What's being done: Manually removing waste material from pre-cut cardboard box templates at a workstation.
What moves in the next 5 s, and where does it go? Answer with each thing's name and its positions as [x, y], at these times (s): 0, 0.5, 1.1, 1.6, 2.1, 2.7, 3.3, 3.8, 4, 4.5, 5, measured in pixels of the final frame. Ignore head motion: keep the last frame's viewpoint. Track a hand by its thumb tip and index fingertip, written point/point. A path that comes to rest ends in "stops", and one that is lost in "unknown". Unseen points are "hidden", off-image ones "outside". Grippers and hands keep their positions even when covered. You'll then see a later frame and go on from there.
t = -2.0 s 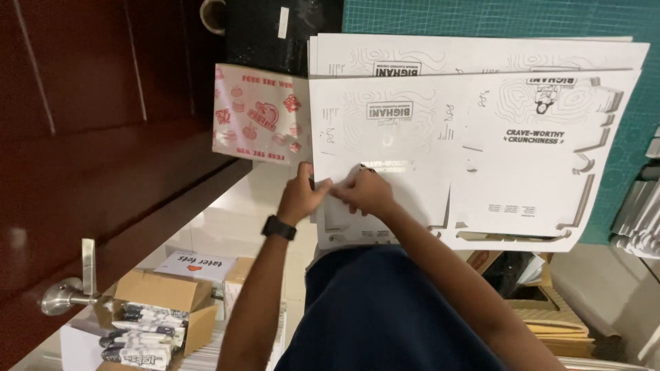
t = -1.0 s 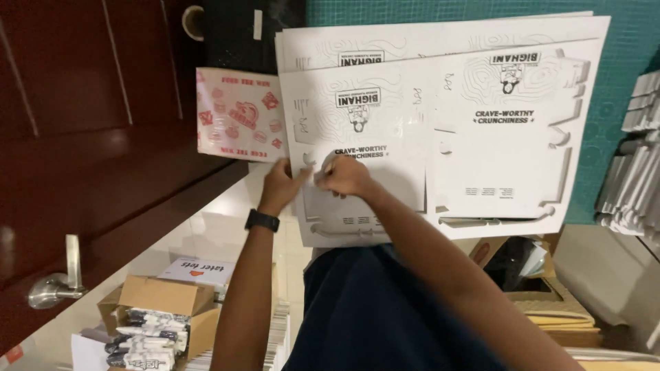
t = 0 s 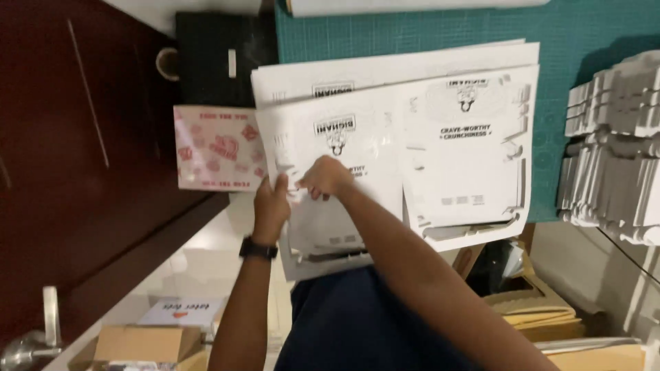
white die-cut cardboard sheet frame: [402, 170] [403, 164] [404, 164] [403, 161] [402, 152] [401, 159] [403, 172] [413, 166] [415, 168] [417, 164] [414, 169]
left hand: [286, 174]/[286, 180] [278, 147]/[268, 155] [283, 139]/[269, 157] [282, 147]/[271, 160] [287, 150]/[274, 156] [275, 144]/[270, 141] [351, 147]/[316, 110] [403, 144]/[350, 107] [401, 143]/[351, 110] [394, 129]/[352, 100] [394, 117]/[352, 104]
right hand: [302, 189]/[307, 196] [319, 179]/[324, 190] [285, 154]/[296, 161] [286, 153]/[293, 158] [294, 159]/[301, 158] [301, 142]/[304, 139] [337, 103]/[339, 99] [355, 104]/[355, 101] [362, 107]/[364, 109] [389, 133]/[385, 114] [394, 119]/[399, 98]

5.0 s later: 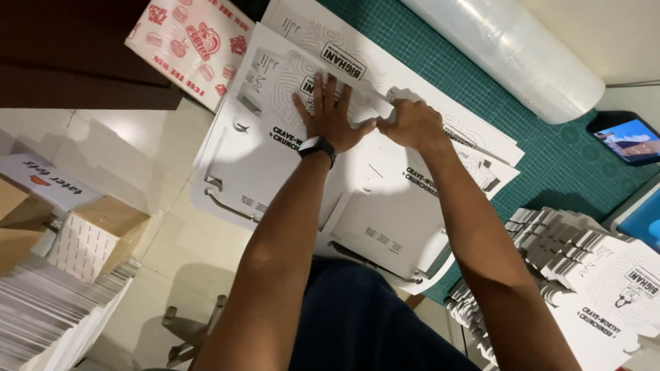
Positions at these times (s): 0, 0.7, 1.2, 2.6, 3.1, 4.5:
left hand: [376, 119]/[349, 82] [371, 125]/[351, 73] [361, 151]/[346, 77] [338, 186]/[341, 125] [331, 186]/[340, 126] [357, 154]/[341, 88]
right hand: [375, 124]/[392, 110] [375, 150]/[387, 147] [385, 146]/[399, 141] [339, 188]/[345, 192] [366, 179]/[344, 181] [346, 173]/[353, 178]

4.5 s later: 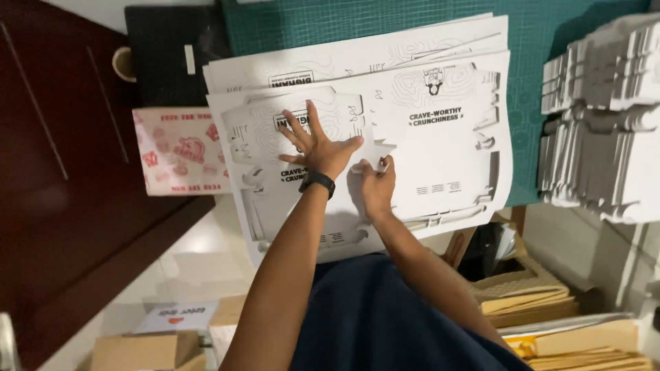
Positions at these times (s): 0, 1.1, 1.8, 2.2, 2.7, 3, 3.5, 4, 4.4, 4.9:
left hand: [362, 140]/[309, 102] [369, 162]/[323, 106] [364, 162]/[322, 104] [358, 166]/[321, 106] [342, 155]/[317, 109] [360, 127]/[294, 105] [363, 128]/[293, 103] [361, 120]/[292, 103] stops
right hand: [366, 159]/[375, 158] [374, 155]/[379, 159] [370, 162]/[379, 163] [379, 153]/[383, 160] [374, 154]/[384, 159] [373, 127]/[381, 117] [361, 130]/[372, 116] [361, 129]/[370, 118] [363, 136]/[368, 123] [359, 130]/[373, 119]

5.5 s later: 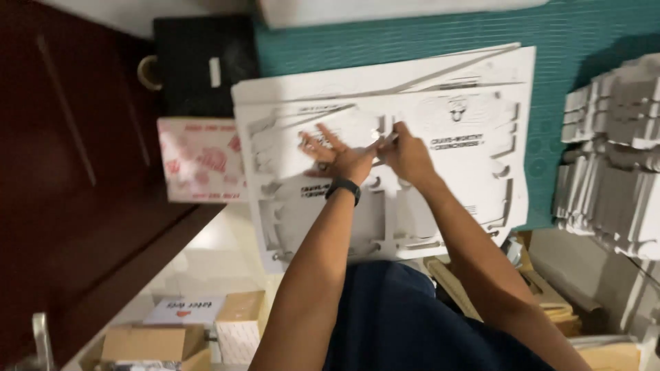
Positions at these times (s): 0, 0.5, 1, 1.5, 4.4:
white die-cut cardboard sheet frame: [388, 175] [395, 178] [390, 198] [397, 217] [438, 323]
left hand: [381, 143]/[314, 130] [278, 213]/[265, 173] [266, 228]/[264, 193] [274, 255]/[265, 222] unknown
right hand: [382, 155]/[392, 137] [386, 150]/[399, 128] [467, 227]/[475, 216] [456, 228]/[456, 209] [607, 282]/[620, 246]

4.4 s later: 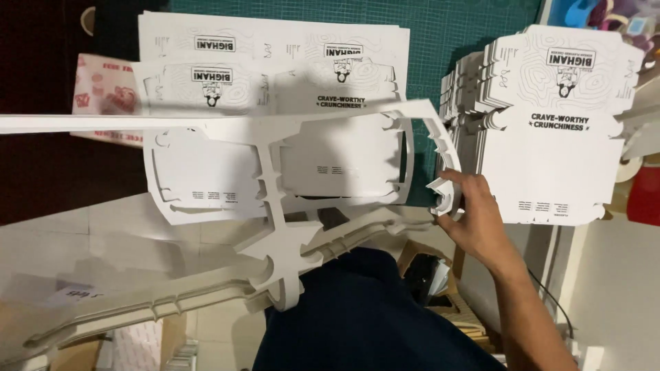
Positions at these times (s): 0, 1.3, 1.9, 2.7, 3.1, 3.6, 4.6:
white die-cut cardboard sheet frame: [278, 242] outside outside outside outside outside outside
right hand: [440, 214]/[444, 171] [53, 317]/outside outside unknown

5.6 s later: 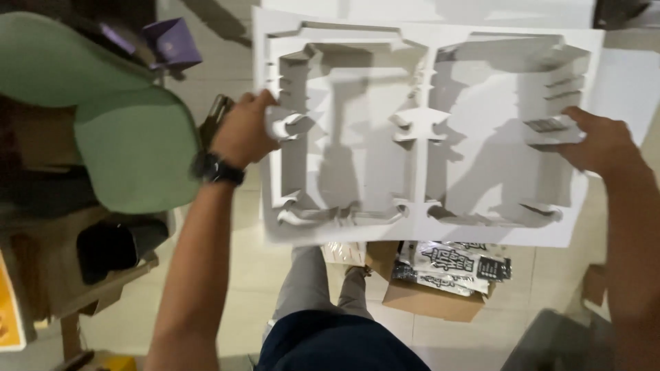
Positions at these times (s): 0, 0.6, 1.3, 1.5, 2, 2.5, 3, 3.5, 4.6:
left hand: [275, 145]/[277, 105] [285, 144]/[278, 103] [265, 105]/[262, 89] [235, 137]/[250, 134] [237, 155]/[253, 146] [259, 137]/[273, 109] [290, 147]/[288, 112] [292, 143]/[293, 112] [292, 136]/[292, 107]
right hand: [540, 143]/[562, 112] [560, 146]/[563, 117] [562, 145]/[565, 113] [562, 145]/[565, 115] [565, 145]/[563, 114] [563, 145]/[566, 109] [558, 143]/[565, 110] [562, 146]/[568, 113] [373, 239]/[380, 212]

